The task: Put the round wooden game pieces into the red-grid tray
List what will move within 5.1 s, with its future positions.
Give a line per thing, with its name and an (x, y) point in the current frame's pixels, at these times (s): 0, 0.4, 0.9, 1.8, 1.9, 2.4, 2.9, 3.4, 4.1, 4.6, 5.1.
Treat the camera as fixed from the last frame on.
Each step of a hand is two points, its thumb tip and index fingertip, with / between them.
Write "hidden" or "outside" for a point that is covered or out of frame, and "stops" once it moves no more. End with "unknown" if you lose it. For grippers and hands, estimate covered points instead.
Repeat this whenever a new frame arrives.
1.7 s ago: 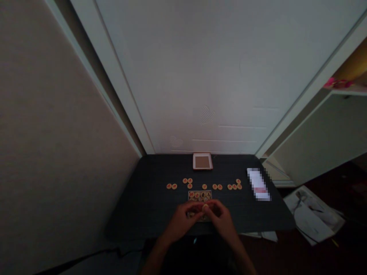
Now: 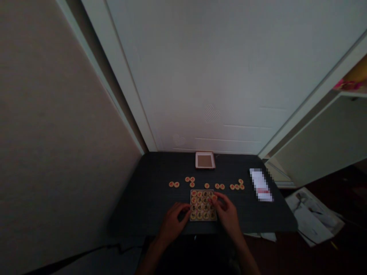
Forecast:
round wooden game piece: (214, 199) (206, 201) (205, 201) (196, 206) stops
right hand: (214, 201)/(213, 195) (205, 205)/(206, 198) (206, 204)/(205, 198) (197, 208)/(196, 206) (197, 208)/(195, 208) (196, 208)/(195, 208) (196, 212)/(193, 211) (196, 211)/(193, 211) (195, 212)/(193, 210) (213, 204)/(212, 201) (214, 206)/(212, 204)

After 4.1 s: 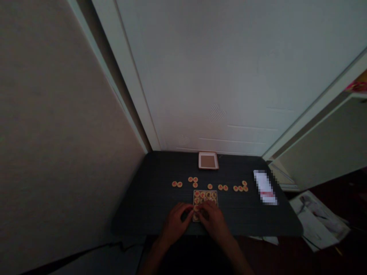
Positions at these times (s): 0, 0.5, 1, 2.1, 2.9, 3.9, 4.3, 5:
round wooden game piece: (245, 183) (245, 183) (245, 183) (245, 183) (245, 183) (240, 178) (229, 177) (223, 194)
round wooden game piece: (174, 183) (174, 183) (174, 183) (175, 183) (182, 184) stops
round wooden game piece: (179, 184) (179, 184) (179, 184) (180, 184) (187, 184) stops
left hand: (193, 212)/(196, 209) (192, 211)/(195, 208) (191, 209)/(194, 206) (178, 188)/(178, 181) (183, 190)/(184, 183) (181, 194)/(183, 189) (184, 198)/(186, 196) (192, 199)/(195, 198)
right hand: (199, 212)/(196, 211) (217, 205)/(215, 202) (218, 207)/(216, 205) (225, 205)/(222, 203) (225, 203)/(223, 201) (239, 183)/(237, 179) (229, 177)/(229, 178) (224, 198)/(222, 193)

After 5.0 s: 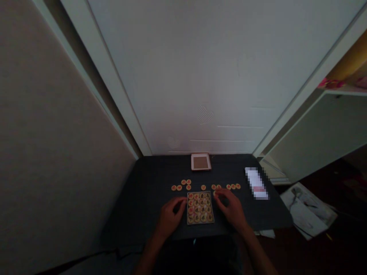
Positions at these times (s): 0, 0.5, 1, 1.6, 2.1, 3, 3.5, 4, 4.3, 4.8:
round wooden game piece: (216, 194) (220, 201) (220, 201) (206, 207) stops
left hand: (186, 202)/(188, 200) (196, 207)/(199, 206) (199, 206)/(201, 205) (206, 207)/(208, 205) (204, 207)/(204, 204) (206, 210)/(208, 204) (206, 216)/(210, 208) (207, 215)/(210, 209) (206, 213)/(209, 208) (206, 212)/(207, 207)
right hand: (217, 198)/(215, 193) (219, 205)/(218, 200) (220, 206)/(220, 198) (206, 215)/(204, 206) (209, 211)/(207, 204) (209, 208)/(206, 205) (208, 210)/(206, 208) (210, 208)/(206, 209) (208, 211)/(206, 208) (208, 214)/(205, 206)

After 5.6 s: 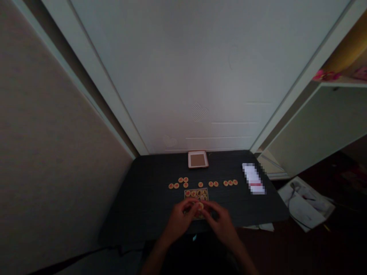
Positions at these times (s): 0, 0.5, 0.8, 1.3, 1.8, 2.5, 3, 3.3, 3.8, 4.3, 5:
left hand: (200, 205)/(202, 204) (202, 209)/(204, 202) (203, 211)/(205, 203) (204, 209)/(206, 203) (201, 209)/(204, 201) (200, 205)/(201, 206) (202, 210)/(203, 202) (202, 209)/(203, 202) (204, 212)/(206, 205) (203, 210)/(204, 203) (184, 212)/(185, 208)

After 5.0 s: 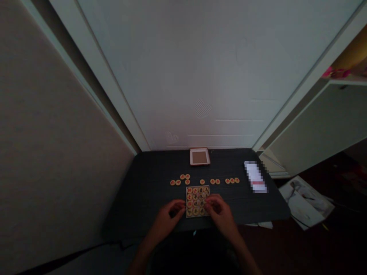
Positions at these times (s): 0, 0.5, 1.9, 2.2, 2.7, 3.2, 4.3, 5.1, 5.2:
round wooden game piece: (207, 205) (201, 208) (190, 211) stops
left hand: (186, 209)/(187, 205) (189, 210)/(190, 205) (187, 210)/(189, 208) (187, 209)/(190, 208) (189, 210)/(189, 207) (188, 209)/(189, 208) (184, 192)/(186, 192) (180, 190)/(189, 182) (180, 191)/(189, 182)
right hand: (206, 205)/(206, 203) (200, 208)/(201, 207) (192, 211)/(191, 211) (193, 212)/(190, 212) (195, 212)/(191, 210) (196, 209)/(191, 206) (198, 204)/(192, 196) (218, 197)/(215, 194) (218, 197)/(216, 194)

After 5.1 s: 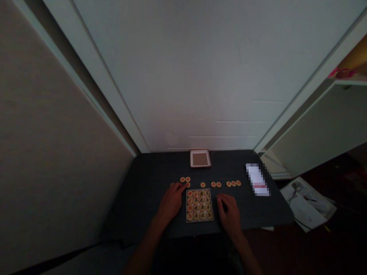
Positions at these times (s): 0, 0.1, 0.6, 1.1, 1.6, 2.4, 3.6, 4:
round wooden game piece: (188, 185) (187, 185) (181, 194) (181, 196) (179, 195) (182, 193) (199, 202) (199, 201)
left hand: (180, 194)/(190, 185) (180, 194)/(189, 185) (179, 201)/(183, 194) (181, 200)/(183, 195) (181, 198)/(180, 192) (184, 195)/(181, 191) (198, 206)/(200, 198) (199, 205)/(200, 197)
right hand: (219, 201)/(216, 197) (219, 201)/(217, 198) (220, 201)/(217, 199) (220, 201)/(217, 199) (220, 200)/(217, 199) (220, 199)/(218, 198) (200, 207)/(198, 199) (201, 206)/(198, 197)

